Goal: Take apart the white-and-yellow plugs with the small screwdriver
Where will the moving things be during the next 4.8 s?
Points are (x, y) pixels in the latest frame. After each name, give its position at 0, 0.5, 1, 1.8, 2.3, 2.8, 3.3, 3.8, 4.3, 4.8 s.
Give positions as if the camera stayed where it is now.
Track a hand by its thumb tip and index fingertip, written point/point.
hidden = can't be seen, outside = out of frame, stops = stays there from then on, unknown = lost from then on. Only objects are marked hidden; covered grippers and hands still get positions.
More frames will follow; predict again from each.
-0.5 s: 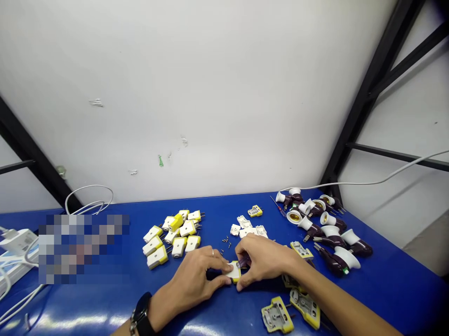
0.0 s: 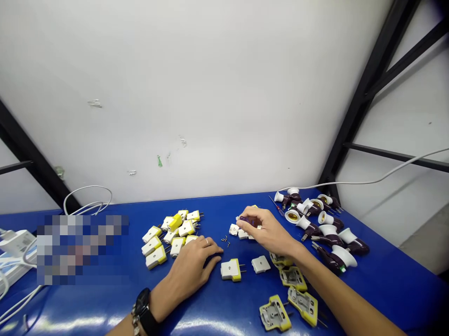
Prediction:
small red-handled screwdriver: (246, 219) (237, 226) (235, 224) (238, 227) (236, 238) (232, 243) stops
left hand: (218, 255)/(224, 255) (216, 244)/(219, 247) (217, 243)/(221, 238) (221, 250)/(225, 245) (233, 267)/(236, 263) (229, 262)/(230, 266) (229, 260)/(227, 264) (228, 260)/(229, 264) (223, 259)/(228, 270) (225, 260)/(229, 269)
right hand: (236, 220)/(240, 229) (241, 209)/(238, 218) (242, 207)/(239, 216) (238, 216)/(237, 223) (230, 234)/(230, 239) (223, 246)/(234, 250) (222, 248)/(232, 247) (225, 245)/(226, 238) (224, 244)/(220, 246) (225, 241)/(227, 244)

